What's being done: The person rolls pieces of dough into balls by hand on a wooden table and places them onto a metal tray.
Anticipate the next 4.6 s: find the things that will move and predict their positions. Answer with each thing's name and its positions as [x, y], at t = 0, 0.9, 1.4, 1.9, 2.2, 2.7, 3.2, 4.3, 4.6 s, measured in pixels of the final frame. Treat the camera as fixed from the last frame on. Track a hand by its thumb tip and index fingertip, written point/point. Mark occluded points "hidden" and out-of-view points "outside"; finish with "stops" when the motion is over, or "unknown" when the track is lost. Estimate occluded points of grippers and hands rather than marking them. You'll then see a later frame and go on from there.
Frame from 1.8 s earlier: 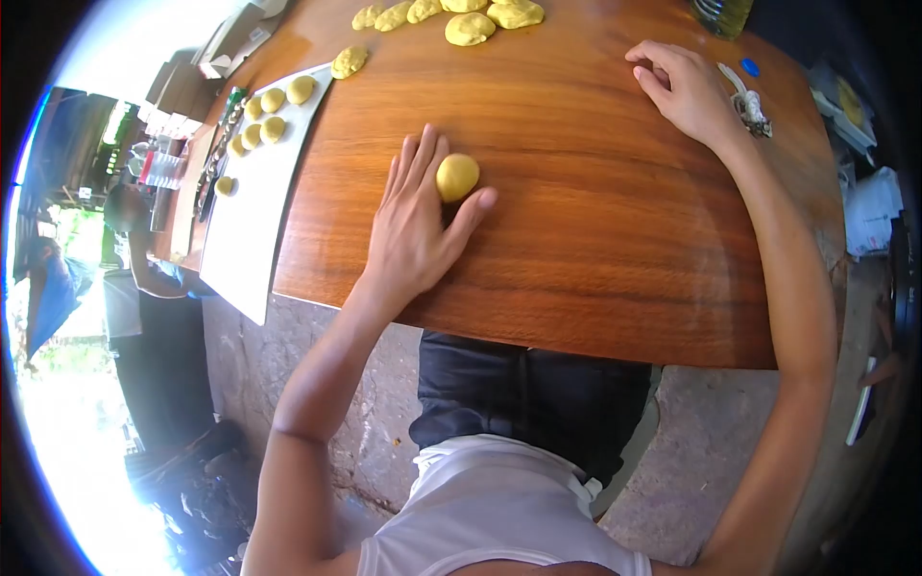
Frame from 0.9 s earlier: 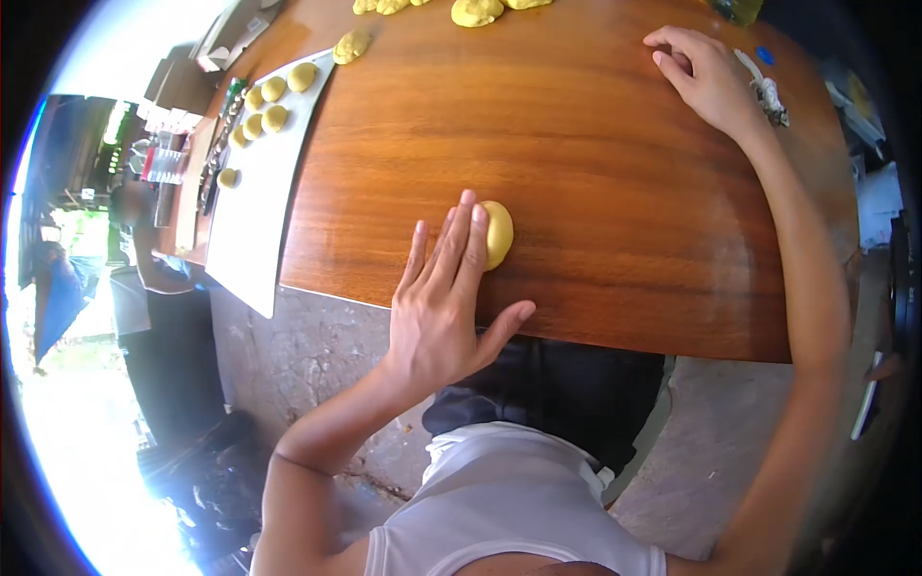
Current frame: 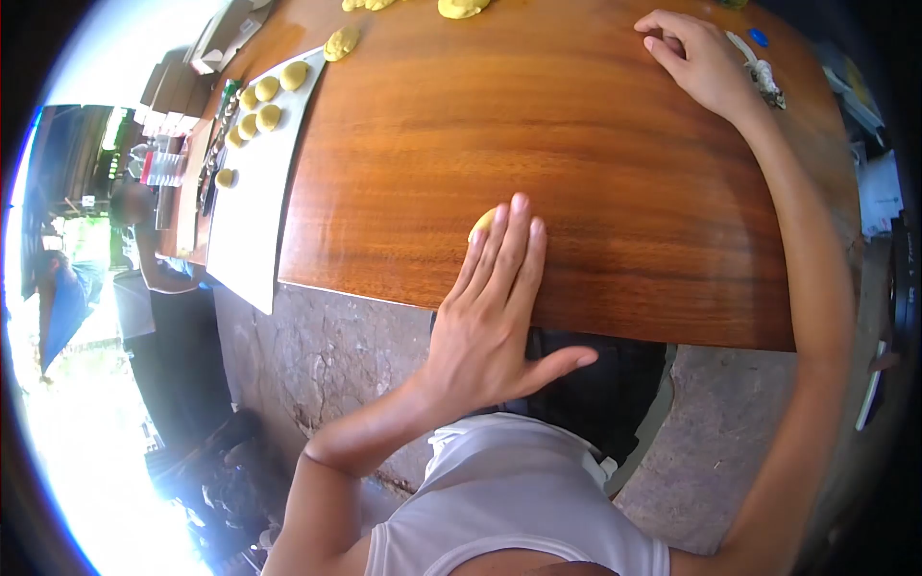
yellow dough ball: [487, 230] [501, 167] [509, 134] [425, 159] [433, 96] [471, 59] [500, 229] [613, 142] [647, 208]
left hand: [590, 359]/[532, 218] [592, 69]/[541, 9] [632, 270]/[581, 112] [486, 224]/[404, 149] [487, 126]/[404, 62] [504, 60]/[477, 30] [499, 234]/[487, 160] [668, 125]/[609, 41] [668, 242]/[664, 152]

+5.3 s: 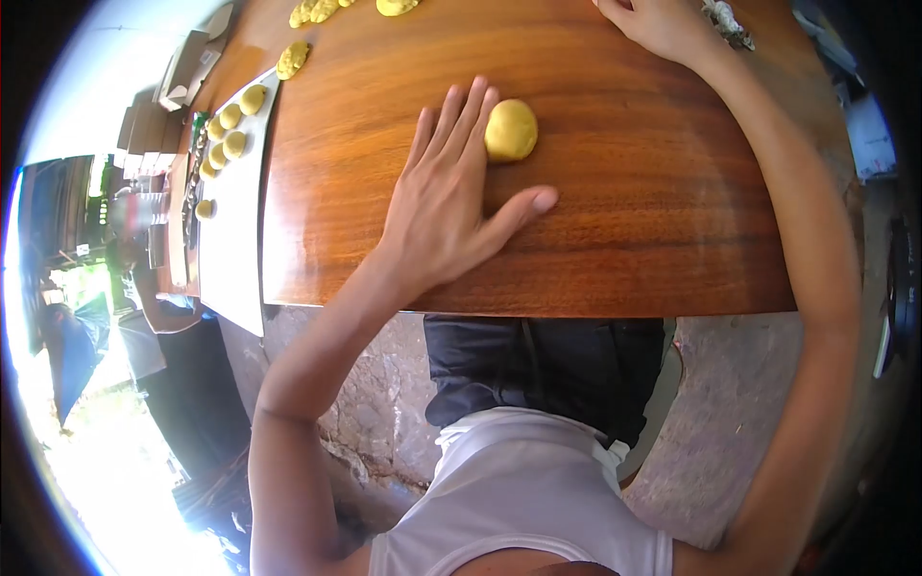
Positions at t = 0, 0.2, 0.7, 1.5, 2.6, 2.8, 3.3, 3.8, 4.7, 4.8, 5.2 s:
yellow dough ball: [509, 131] [545, 80] [621, 81] [442, 247] hidden hidden [437, 230] [448, 104] [484, 261] [446, 263] [464, 183]
left hand: [552, 199]/[483, 93] [586, 102]/[513, 14] [661, 112]/[640, 16] [481, 326]/[440, 233] [696, 131]/[668, 33] [644, 261]/[683, 163] [508, 308]/[442, 213] [511, 96]/[464, 31] [511, 330]/[539, 251] [489, 317]/[483, 217] [532, 195]/[456, 85]

